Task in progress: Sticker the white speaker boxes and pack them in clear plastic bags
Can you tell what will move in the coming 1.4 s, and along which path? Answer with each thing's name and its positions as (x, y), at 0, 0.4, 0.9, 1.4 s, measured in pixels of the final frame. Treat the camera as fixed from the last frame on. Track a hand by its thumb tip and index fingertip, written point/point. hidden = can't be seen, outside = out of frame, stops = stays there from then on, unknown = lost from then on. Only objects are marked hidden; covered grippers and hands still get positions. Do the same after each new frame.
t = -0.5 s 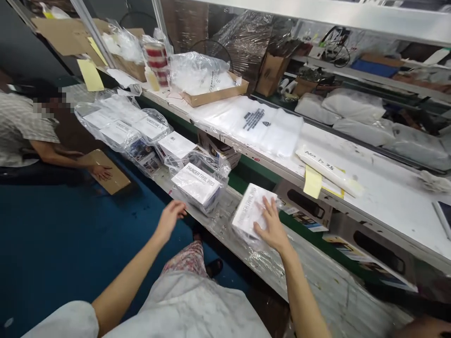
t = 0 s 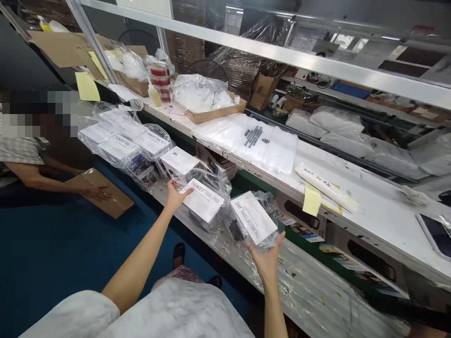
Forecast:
white speaker box in clear bag: (252, 222) (246, 215) (253, 228) (249, 231)
left hand: (192, 188)/(175, 179) (191, 181)/(192, 181) (179, 175)/(183, 181) unknown
right hand: (251, 242)/(284, 229) (247, 230)/(264, 213) (251, 242)/(270, 239) (247, 243)/(269, 224)

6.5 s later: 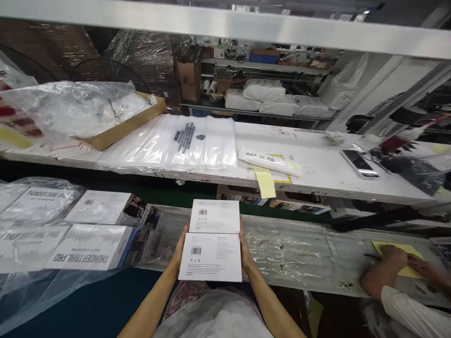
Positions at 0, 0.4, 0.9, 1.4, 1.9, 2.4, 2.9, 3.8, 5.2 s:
white speaker box: (215, 217) (226, 214) stops
white speaker box: (211, 257) (218, 257) (224, 260) stops
yellow sticker sheet: (265, 183) (265, 183) (265, 183) (255, 184) (254, 186) (251, 190) (248, 203) (239, 223) (203, 201)
left hand: (190, 221)/(201, 218) (200, 221)/(214, 223) (198, 213)/(200, 214) (258, 180)/(248, 170) (256, 186)/(250, 176) (252, 193)/(252, 184) (247, 205)/(249, 194) (234, 209)/(237, 203) (188, 206)/(191, 208)
right hand: (241, 227)/(234, 213) (251, 232)/(245, 215) (271, 217)/(270, 213) (261, 194)/(269, 200) (260, 183)/(257, 182) (259, 189)/(255, 188) (254, 196)/(252, 196) (241, 204)/(241, 201) (224, 216)/(222, 214)

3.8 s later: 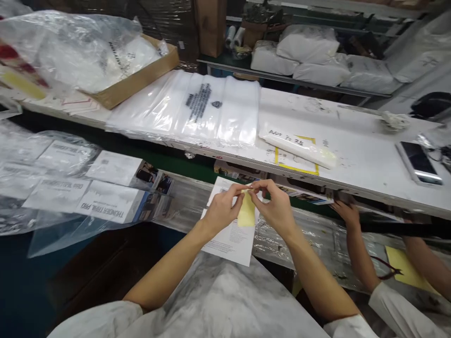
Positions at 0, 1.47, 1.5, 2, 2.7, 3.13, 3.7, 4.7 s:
yellow sticker sheet: (247, 209) (212, 178) (212, 179) (215, 182) (215, 180) (215, 181) (198, 198) (287, 183)
left hand: (244, 195)/(248, 189) (196, 182)/(200, 184) (197, 182)/(201, 184) (198, 183)/(202, 185) (199, 183)/(201, 186) (199, 184)/(201, 186) (175, 195)/(183, 192) (276, 151)/(288, 130)
right hand: (252, 191)/(253, 189) (231, 198)/(230, 196) (232, 198)/(230, 196) (233, 196)/(234, 187) (221, 237)/(219, 239) (219, 237)/(218, 238) (236, 216)/(232, 218) (296, 175)/(305, 167)

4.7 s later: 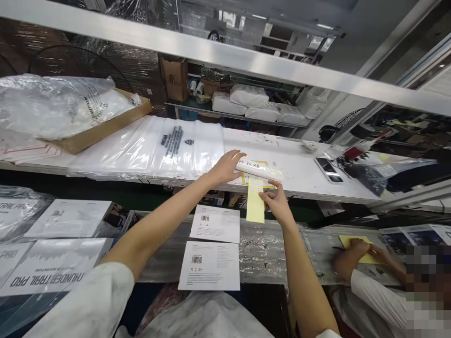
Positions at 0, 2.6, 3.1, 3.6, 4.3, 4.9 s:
white speaker box: hidden hidden hidden (187, 229) (210, 251) (212, 250)
yellow sticker sheet: (255, 199) (250, 184) (250, 184) (250, 184) (250, 184) (238, 196)
left hand: (241, 175)/(246, 159) (184, 203)/(178, 202) unknown

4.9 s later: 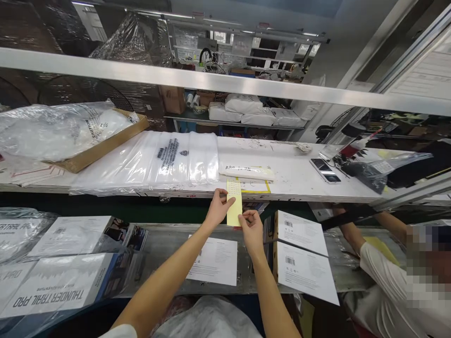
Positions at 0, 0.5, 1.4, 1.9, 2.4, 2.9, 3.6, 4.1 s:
white speaker box: (214, 261) (214, 261) (214, 261) (214, 261) (211, 262) (210, 260) (248, 231) (250, 236)
yellow sticker sheet: (234, 204) (232, 221) (181, 232) (190, 227) (190, 229) (191, 228) (174, 192) (195, 174)
left hand: (236, 197)/(225, 195) (233, 217)/(233, 209) (176, 230)/(171, 224) (179, 223)/(183, 221) (179, 224)/(185, 222) (177, 225)/(183, 223) (169, 192)/(166, 189) (199, 165)/(200, 163)
right hand: (240, 214)/(245, 217) (235, 211)/(233, 211) (209, 254)/(208, 258) (205, 260)/(205, 262) (205, 260)/(204, 253) (208, 285)/(203, 240) (255, 247)/(244, 218) (251, 214)/(246, 201)

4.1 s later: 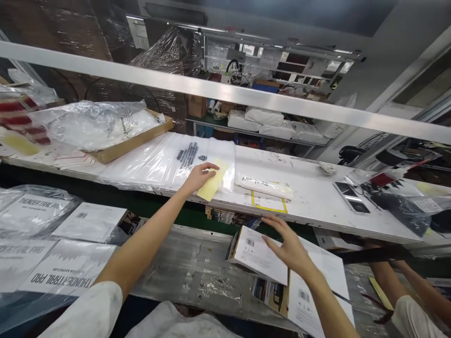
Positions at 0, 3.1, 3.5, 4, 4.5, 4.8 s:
white speaker box: hidden hidden (179, 277) (174, 298) (180, 286) (177, 286)
white speaker box: hidden hidden (179, 219) (183, 239) (197, 237) (201, 237)
yellow sticker sheet: (212, 180) (244, 189) stops

